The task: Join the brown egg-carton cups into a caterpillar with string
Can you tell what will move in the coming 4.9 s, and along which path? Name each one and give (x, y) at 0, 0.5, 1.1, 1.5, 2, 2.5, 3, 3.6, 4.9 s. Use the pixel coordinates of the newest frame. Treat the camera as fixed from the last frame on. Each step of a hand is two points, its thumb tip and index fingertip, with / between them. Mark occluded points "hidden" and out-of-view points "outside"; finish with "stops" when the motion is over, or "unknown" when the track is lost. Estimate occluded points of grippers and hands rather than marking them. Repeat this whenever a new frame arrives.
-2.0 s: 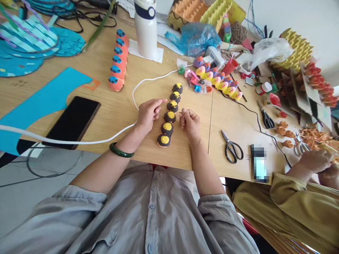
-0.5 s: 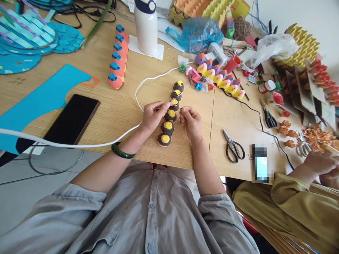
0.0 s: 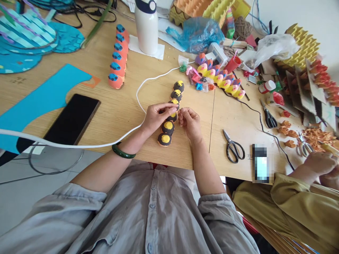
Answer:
left hand: (176, 108)/(178, 108) (176, 109)/(177, 108) (172, 103)/(174, 107) (172, 103)/(174, 108) (177, 107)/(178, 109) (177, 108)/(178, 110) (178, 109)/(177, 111) (175, 105)/(176, 111) (168, 116)/(169, 114)

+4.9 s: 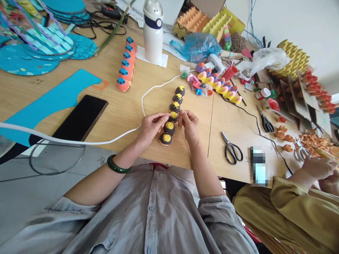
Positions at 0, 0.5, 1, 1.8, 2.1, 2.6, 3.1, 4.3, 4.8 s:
small string-like piece of dark brown clay: (177, 114) (171, 135) (171, 140) (168, 143) (168, 142) (171, 143) (171, 143) (171, 145) (170, 146)
left hand: (170, 116)/(171, 115) (170, 137)/(173, 135) (170, 141)/(172, 137) (167, 138)/(169, 139) (167, 139)/(169, 139) (170, 143)/(171, 141) (169, 141)/(170, 143) (170, 145)/(172, 147) (170, 146)/(171, 147)
right hand: (180, 108)/(178, 116) (172, 133)/(171, 141) (175, 139)/(173, 146) (175, 139)/(168, 144) (168, 144)/(168, 147) (171, 143)/(172, 146) (171, 144)/(172, 146) (173, 146)/(170, 145) (172, 147)/(168, 147)

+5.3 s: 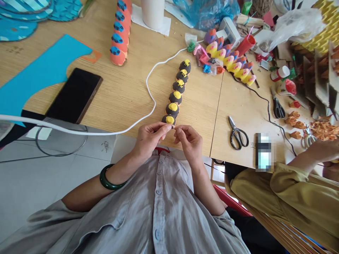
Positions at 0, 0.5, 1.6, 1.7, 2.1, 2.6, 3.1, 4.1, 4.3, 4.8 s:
small string-like piece of dark brown clay: (173, 127) (173, 127) (175, 126) (177, 123) (183, 107) (181, 98) (180, 98) hidden hidden hidden
left hand: (172, 125)/(172, 129) (171, 125)/(175, 127) (174, 127)/(175, 127) (172, 125)/(175, 125) (165, 111)/(169, 108) stops
right hand: (177, 128)/(175, 130) (176, 127)/(173, 130) (176, 125)/(176, 131) (178, 121)/(178, 128) (183, 103)/(184, 111) (180, 94)/(182, 102) (177, 95)/(182, 101) (184, 93)/(187, 100) (190, 100)/(185, 97) (187, 109)/(179, 99)

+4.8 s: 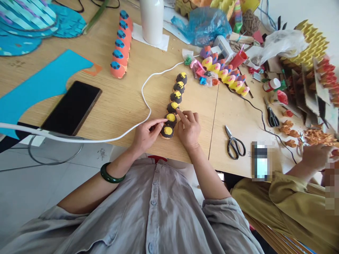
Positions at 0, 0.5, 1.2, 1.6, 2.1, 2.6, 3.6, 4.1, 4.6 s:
small string-like piece of dark brown clay: hidden hidden (168, 129) (171, 139) (171, 141) (170, 142) (169, 140) (169, 141) (171, 137)
left hand: (164, 123)/(167, 121) (164, 123)/(168, 121) (152, 118)/(173, 115) (172, 140)/(171, 140) (169, 137)/(167, 147) (170, 139)/(169, 145) (169, 137)/(166, 144) (169, 137)/(167, 143) (162, 131)/(166, 126)
right hand: (184, 119)/(176, 110) (187, 119)/(182, 106) (172, 136)/(170, 129) (170, 142)/(165, 138) (172, 143)/(169, 141) (171, 145)/(167, 143) (169, 144)/(167, 140) (169, 144)/(167, 144) (176, 137)/(172, 136)

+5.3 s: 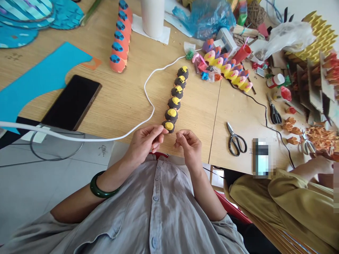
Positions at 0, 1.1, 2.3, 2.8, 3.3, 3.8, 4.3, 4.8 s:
small string-like piece of dark brown clay: (176, 133) (175, 136) (172, 135) (171, 133) (170, 132) stops
left hand: (165, 126)/(167, 134) (173, 138)/(178, 136) (171, 137)/(173, 136) (171, 136)/(174, 133) (168, 133)/(170, 132) (171, 136)/(169, 136) (166, 132)/(170, 132) (167, 132)/(170, 131)
right hand: (179, 132)/(177, 139) (177, 131)/(175, 146) (175, 132)/(168, 145) (174, 132)/(171, 143) (176, 131)/(167, 140) (175, 132)/(169, 142) (174, 131)/(166, 139) (174, 131)/(166, 139)

